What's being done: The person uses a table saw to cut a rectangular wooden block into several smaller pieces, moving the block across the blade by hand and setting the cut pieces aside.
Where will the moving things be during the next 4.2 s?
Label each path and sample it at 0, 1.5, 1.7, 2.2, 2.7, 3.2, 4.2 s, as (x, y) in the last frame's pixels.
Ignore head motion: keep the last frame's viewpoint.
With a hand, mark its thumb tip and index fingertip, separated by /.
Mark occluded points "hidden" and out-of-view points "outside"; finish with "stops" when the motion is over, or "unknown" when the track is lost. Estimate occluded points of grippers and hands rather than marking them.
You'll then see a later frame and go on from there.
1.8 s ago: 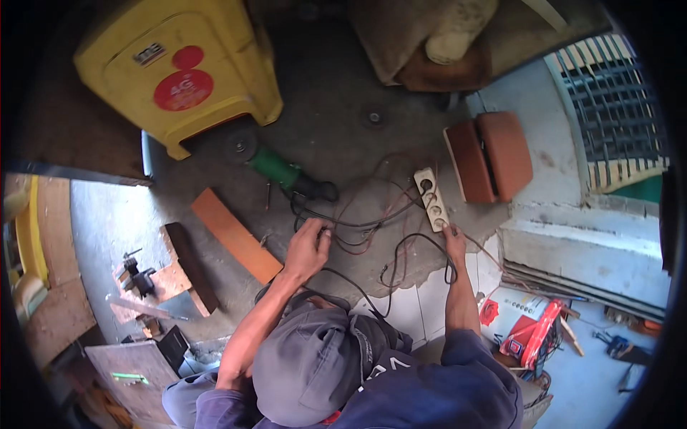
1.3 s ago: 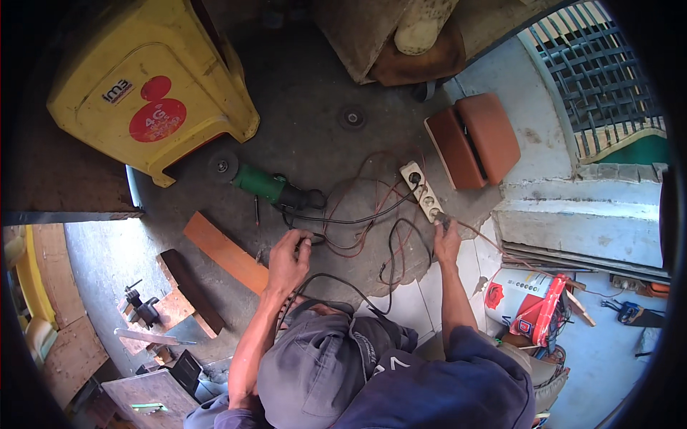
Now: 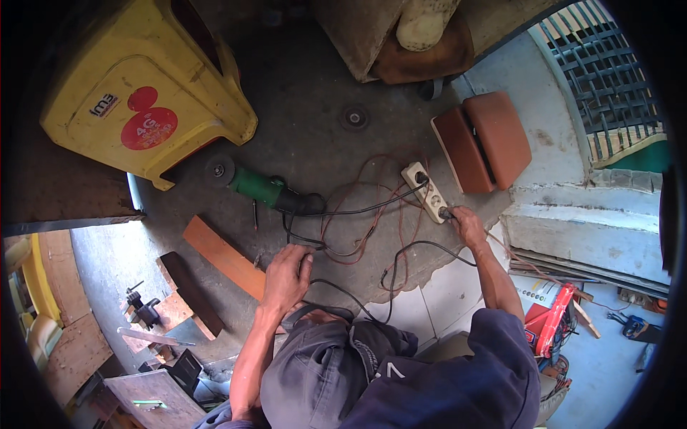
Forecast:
orange rectangular wooden block: (225, 258) (150, 294) (143, 361) (186, 418) (191, 412) (189, 407) (127, 372)
black power cord with plug: (397, 263) (261, 340) (261, 340) (261, 340) (261, 340) (268, 405) outside
left hand: (308, 259)/(309, 253) (162, 305)/(164, 262) (147, 362)/(157, 322) outside outside (273, 410)/(277, 409) (228, 383)/(226, 385)
right hand: (451, 222)/(449, 211) (169, 292)/(133, 233) (146, 305)/(88, 331) (171, 375)/(157, 386) (187, 379)/(166, 387) (181, 373)/(155, 381) (128, 357)/(139, 348)

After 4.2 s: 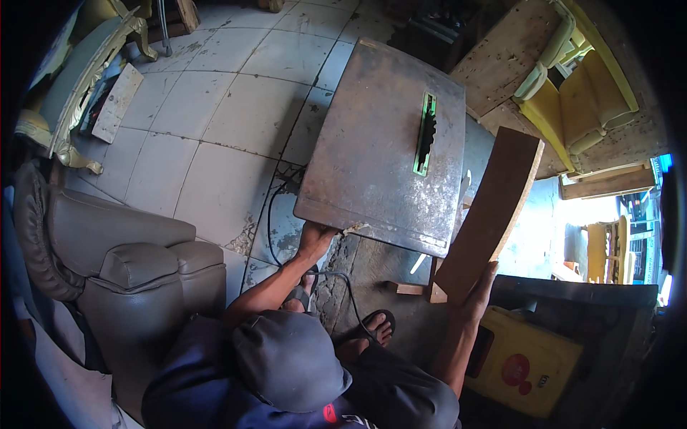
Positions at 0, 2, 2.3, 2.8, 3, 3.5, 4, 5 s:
orange rectangular wooden block: (489, 218) (363, 196) (359, 198) (423, 201) (425, 222) (377, 215) (365, 186) (367, 153)
left hand: (340, 223)/(335, 208) (328, 210)/(367, 171) (320, 212)/(357, 169) (372, 241)/(392, 191) (388, 229)/(398, 192) (389, 228)/(391, 168) (372, 197)/(397, 165) (363, 186)/(392, 157)
right hand: (498, 265)/(476, 245) (418, 251)/(428, 232) (408, 260)/(421, 237) (391, 275)/(435, 219) (431, 247)/(446, 211) (381, 272)/(399, 223) (412, 228)/(430, 205) (404, 215)/(420, 198)

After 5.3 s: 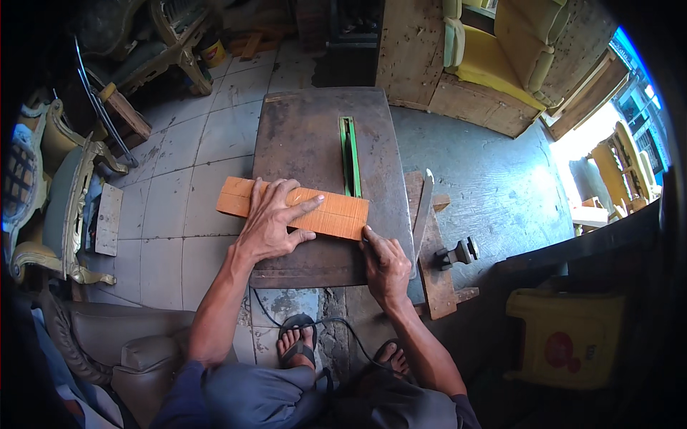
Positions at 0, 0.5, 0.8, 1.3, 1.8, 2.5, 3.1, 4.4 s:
orange rectangular wooden block: (295, 209) (292, 218) (296, 240) (305, 262) (322, 267) stops
long knife blade with bare tang: (422, 218) (422, 218) (422, 218) (475, 231) (447, 254) (438, 258) stops
left hand: (309, 237)/(322, 199) (304, 248)/(310, 207) (310, 275)/(315, 230) (328, 292)/(329, 244) (344, 298)/(348, 250) (342, 298)/(346, 251) (343, 299)/(347, 251) (311, 277)/(307, 244)
right hand: (365, 246)/(367, 228) (432, 252)/(434, 240) (404, 276)/(428, 257) (449, 284)/(449, 274) (445, 250)/(450, 245) (433, 255)/(436, 250) (437, 257)/(440, 251) (438, 258)/(441, 251)

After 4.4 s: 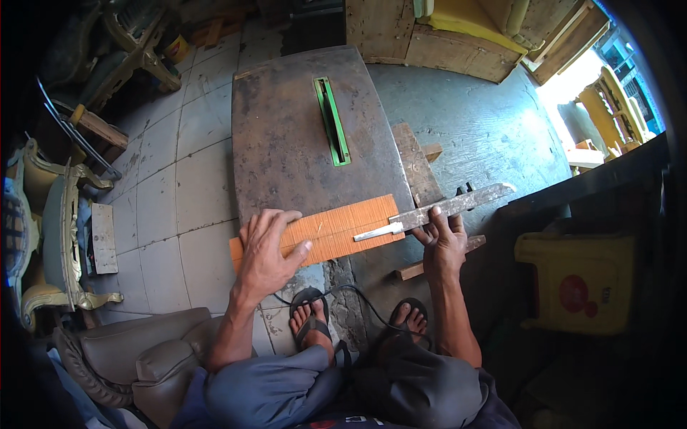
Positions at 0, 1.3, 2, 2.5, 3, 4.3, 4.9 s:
orange rectangular wooden block: (320, 234) (299, 217) (288, 205) (294, 195) (317, 179) (343, 206) (357, 211)
long knife blade with bare tang: (438, 211) (440, 240) (449, 243) stops
left hand: (308, 248)/(298, 214) (285, 206)/(292, 191) (309, 232)/(302, 176) (316, 225)/(308, 172) (327, 213)/(325, 167) (315, 241)/(339, 178) (326, 250)/(319, 190)
right hand: (438, 209)/(440, 201) (441, 229)/(449, 209) (363, 213)/(367, 195) (371, 206)/(371, 189) (392, 201)/(392, 190) (406, 195)/(422, 170) (461, 211)/(489, 192)

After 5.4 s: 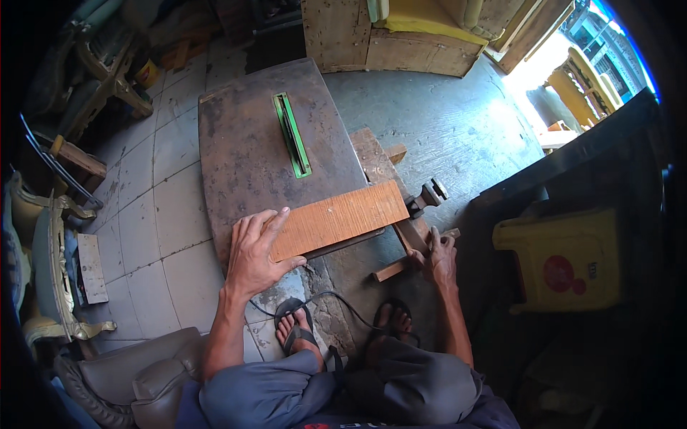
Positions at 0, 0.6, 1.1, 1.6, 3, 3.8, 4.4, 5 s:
orange rectangular wooden block: (330, 221) (327, 222) (319, 230) stops
left hand: (301, 267)/(284, 211) (290, 262)/(277, 211) (264, 284)/(276, 211) (427, 332)/(445, 310) (424, 269)/(420, 260) (383, 369)/(389, 334) (368, 404)/(370, 340) (374, 404)/(375, 338)
right hand: (409, 253)/(435, 228) (380, 243)/(433, 201) (489, 307)/(503, 265) (521, 418)/(539, 399) outside (482, 389)/(493, 360) (466, 341)/(480, 308) (459, 328)/(520, 285)

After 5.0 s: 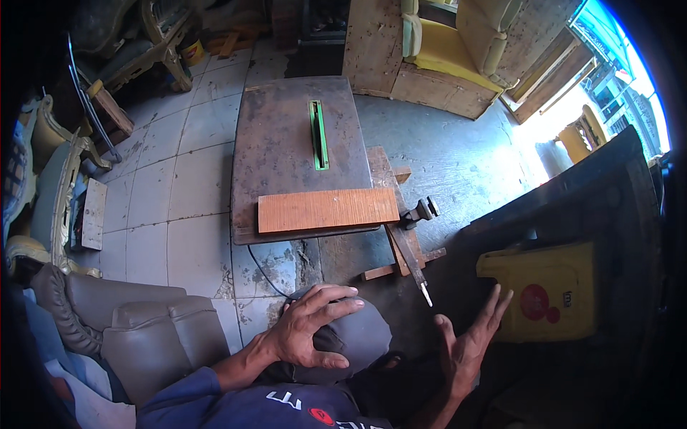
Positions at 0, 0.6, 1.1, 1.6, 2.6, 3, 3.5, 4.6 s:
orange rectangular wooden block: (327, 210) (327, 210) (327, 210) (327, 212) (338, 192) (399, 218) (406, 230) (408, 229)
left hand: (346, 371)/(357, 305) (294, 246)/(297, 231) (340, 258)/(350, 251) (291, 246)/(270, 201) (303, 220)/(288, 173) (361, 266)/(339, 216) (356, 275)/(347, 230) (394, 261)/(393, 215)
right hand: (433, 320)/(491, 286) (433, 290)/(443, 279) (407, 281)/(434, 251) (395, 242)/(406, 218) (390, 201)/(410, 179) (455, 211)/(427, 179) (441, 221)/(431, 190) (452, 223)/(440, 194)

